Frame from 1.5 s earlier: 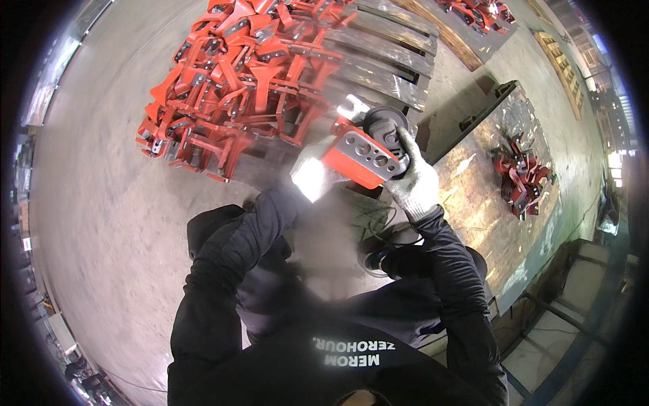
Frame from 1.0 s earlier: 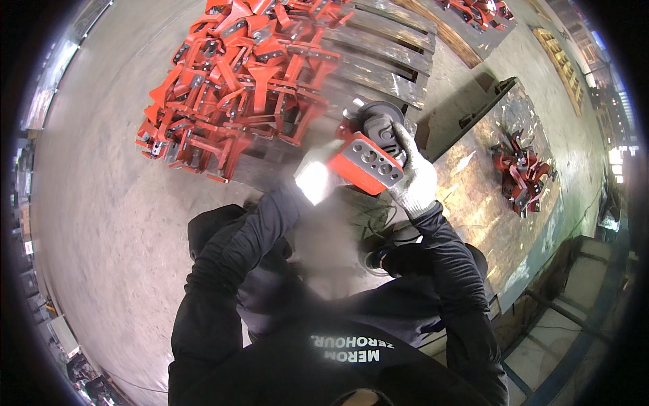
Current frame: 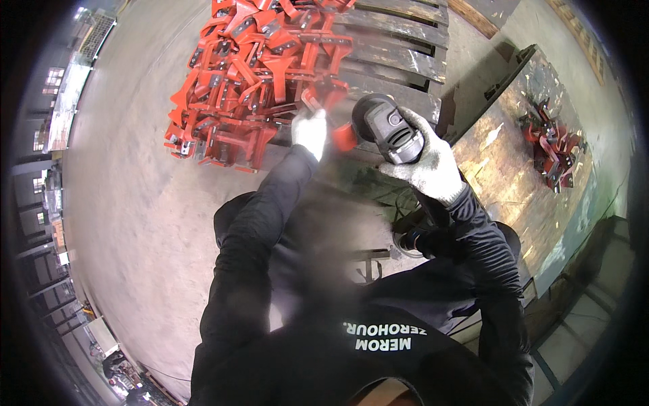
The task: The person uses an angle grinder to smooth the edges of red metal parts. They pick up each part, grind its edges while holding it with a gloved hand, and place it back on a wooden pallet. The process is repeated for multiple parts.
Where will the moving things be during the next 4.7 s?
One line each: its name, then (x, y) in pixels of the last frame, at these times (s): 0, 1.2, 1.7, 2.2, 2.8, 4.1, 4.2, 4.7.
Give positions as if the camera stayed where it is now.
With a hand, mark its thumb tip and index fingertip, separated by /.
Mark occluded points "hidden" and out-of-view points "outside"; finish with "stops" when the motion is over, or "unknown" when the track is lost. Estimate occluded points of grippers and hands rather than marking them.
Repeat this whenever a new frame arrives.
black and grey angle grinder: (398, 140) (420, 172) (405, 132) (408, 133) (412, 136) (410, 140) (412, 140) (415, 142)
red metal bracket with holes: (333, 120) (328, 101) (349, 115) (349, 111) (340, 103) (335, 102) (332, 101) (330, 101)
left hand: (320, 110)/(319, 107) (297, 94)/(314, 89) (332, 104)/(347, 104) (329, 107)/(343, 106) (320, 104)/(331, 102) (312, 101)/(326, 100) (311, 100)/(325, 101) (315, 96)/(330, 99)
right hand: (385, 169)/(402, 111) (403, 161)/(412, 121) (381, 146)/(408, 100) (385, 149)/(410, 102) (390, 151)/(413, 107) (390, 159)/(409, 111) (392, 158)/(411, 111) (395, 163)/(416, 110)

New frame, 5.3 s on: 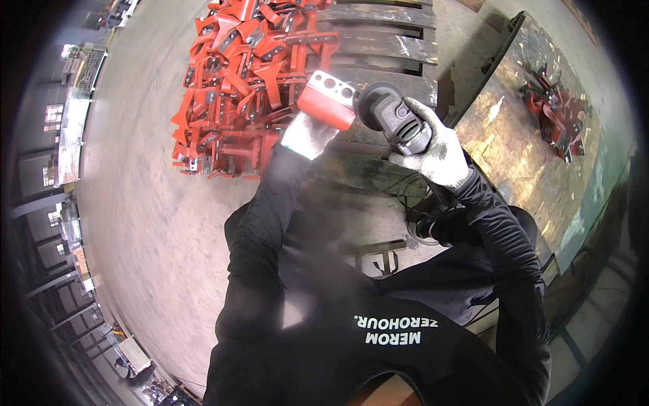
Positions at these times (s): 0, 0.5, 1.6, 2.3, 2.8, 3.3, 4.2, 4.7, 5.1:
black and grey angle grinder: (409, 135) (437, 118) (415, 138) (416, 179) (399, 147) (401, 141) (402, 141) (400, 132) (399, 125)
red metal bracket with holes: (328, 100) (349, 107) (363, 117) (373, 111) stops
left hand: (311, 97)/(325, 96) (324, 102)/(336, 102) (355, 124)/(354, 109) (361, 120)/(356, 105) (363, 120)/(358, 105) (363, 120)/(360, 106) (365, 118)/(363, 104) (359, 117)/(358, 109) (362, 122)/(359, 107)
right hand: (399, 154)/(410, 100) (414, 127)/(440, 89) (382, 119)/(385, 95) (397, 162)/(409, 139) (386, 162)/(406, 132) (379, 123)/(385, 107) (391, 155)/(400, 122) (394, 143)/(402, 114) (395, 129)/(397, 102)

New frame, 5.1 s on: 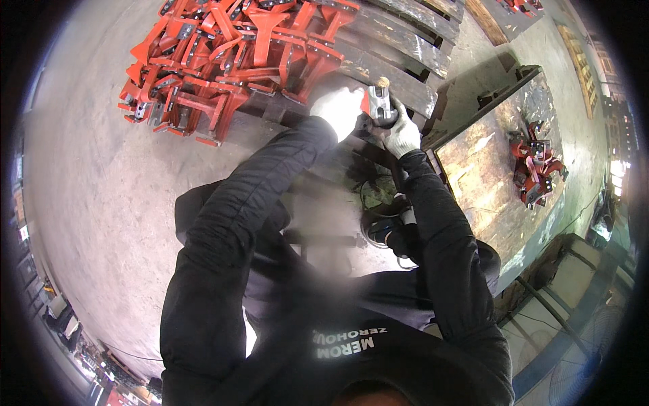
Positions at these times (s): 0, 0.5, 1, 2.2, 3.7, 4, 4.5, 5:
black and grey angle grinder: (385, 124) (382, 123) (379, 136) (553, 224) (490, 162) (492, 178) (445, 171) (451, 181)
red metal bracket with holes: (372, 103) (373, 103) (370, 101) (540, 145) hidden hidden hidden hidden
red metal bracket with holes: (223, 22) (223, 22) (223, 22) hidden (215, 29) (249, 2) (298, 71) (350, 84)
left hand: (354, 111)/(354, 93) (355, 110)/(355, 93) (354, 110)/(354, 90) (536, 146)/(538, 122) (239, 32)/(217, 34) (249, 18)/(244, 18) (294, 81)/(284, 74) (328, 99)/(327, 83)
right hand: (380, 126)/(391, 99) (368, 123)/(385, 99) (374, 143)/(389, 116) (576, 235)/(574, 228) (515, 139)/(505, 136) (512, 131)/(502, 126) (474, 114)/(458, 96) (464, 126)/(447, 105)

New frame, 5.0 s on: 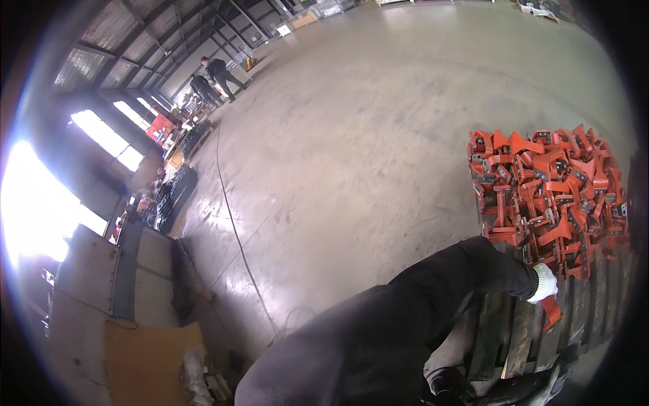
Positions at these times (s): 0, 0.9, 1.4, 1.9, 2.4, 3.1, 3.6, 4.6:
black and grey angle grinder: (527, 386) (536, 363) (528, 368) (525, 364) (530, 359) (524, 375) (527, 370) (537, 360)
red metal bracket with holes: (549, 304) (550, 288) (551, 282) (556, 283) (556, 282) (560, 295) (558, 299) (551, 286)
left hand: (536, 298)/(544, 291) (543, 280)/(556, 270) (544, 278)/(558, 265) (550, 283)/(564, 267) (549, 278)/(559, 269) (549, 287)/(556, 284) (547, 294)/(555, 287) (543, 276)/(556, 268)
right hand: (563, 363)/(565, 353) (555, 348)/(562, 346) (545, 353)/(552, 345) (543, 345)/(560, 347) (542, 345)/(555, 341) (551, 344)/(556, 335) (552, 341)/(554, 336) (555, 350)/(554, 343)

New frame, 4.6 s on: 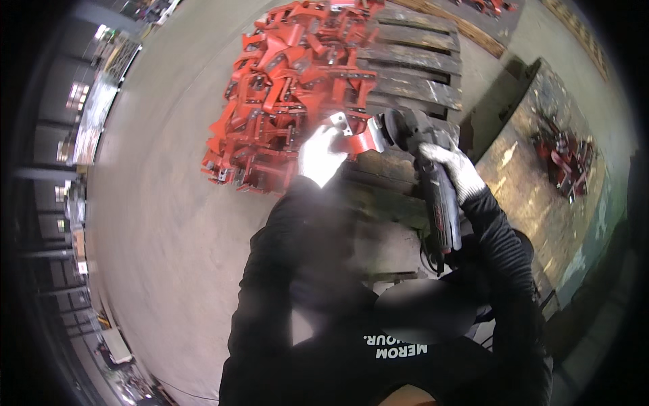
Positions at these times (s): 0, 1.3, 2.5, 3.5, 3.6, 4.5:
black and grey angle grinder: (433, 175) (438, 175) (417, 138) (420, 139) (416, 137) (411, 138)
red metal bracket with holes: (359, 137) (387, 175) (401, 164) (394, 155) stops
left hand: (342, 150)/(338, 131) (374, 160)/(382, 151) (376, 151)/(397, 152) (367, 147)/(389, 145) stops
right hand: (429, 150)/(421, 148) (423, 148)/(443, 121) (410, 169)/(425, 125) (417, 168)/(428, 126) (417, 168)/(428, 127) (416, 172)/(421, 132)

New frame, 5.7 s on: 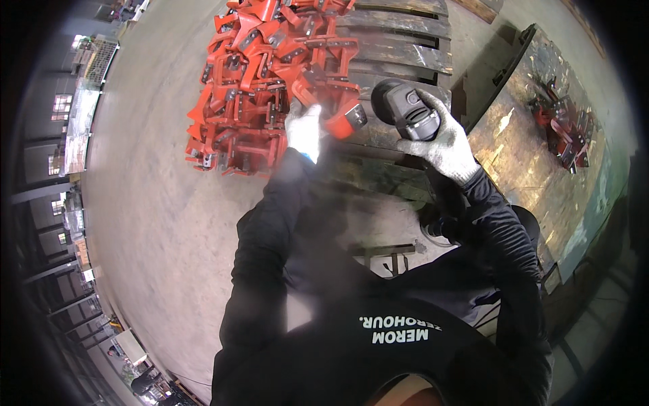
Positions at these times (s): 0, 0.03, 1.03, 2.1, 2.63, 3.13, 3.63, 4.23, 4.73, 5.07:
black and grey angle grinder: (419, 124) (421, 124) (427, 158) (403, 121) (401, 121) (400, 123) (404, 131) (411, 134) (413, 130) (442, 119)
red metal bracket with holes: (332, 108) (332, 107) (340, 95) (350, 111) (347, 113) (348, 112) (346, 106) (333, 103) (332, 102) (357, 112)
left hand: (319, 107)/(313, 95) (318, 107)/(313, 95) (315, 96)/(330, 91) (344, 102)/(360, 99) (335, 103)/(355, 103) (331, 102)/(354, 103) (329, 105)/(342, 101) (310, 104)/(324, 101) (314, 101)/(329, 99) (332, 106)/(345, 107)
right hand: (400, 147)/(417, 94) (401, 145)/(419, 93) (408, 135)/(424, 98) (380, 143)/(405, 89) (380, 142)/(401, 89) (381, 146)/(402, 92) (388, 155)/(405, 99) (394, 155)/(411, 105) (397, 155)/(412, 98) (420, 130)/(446, 90)

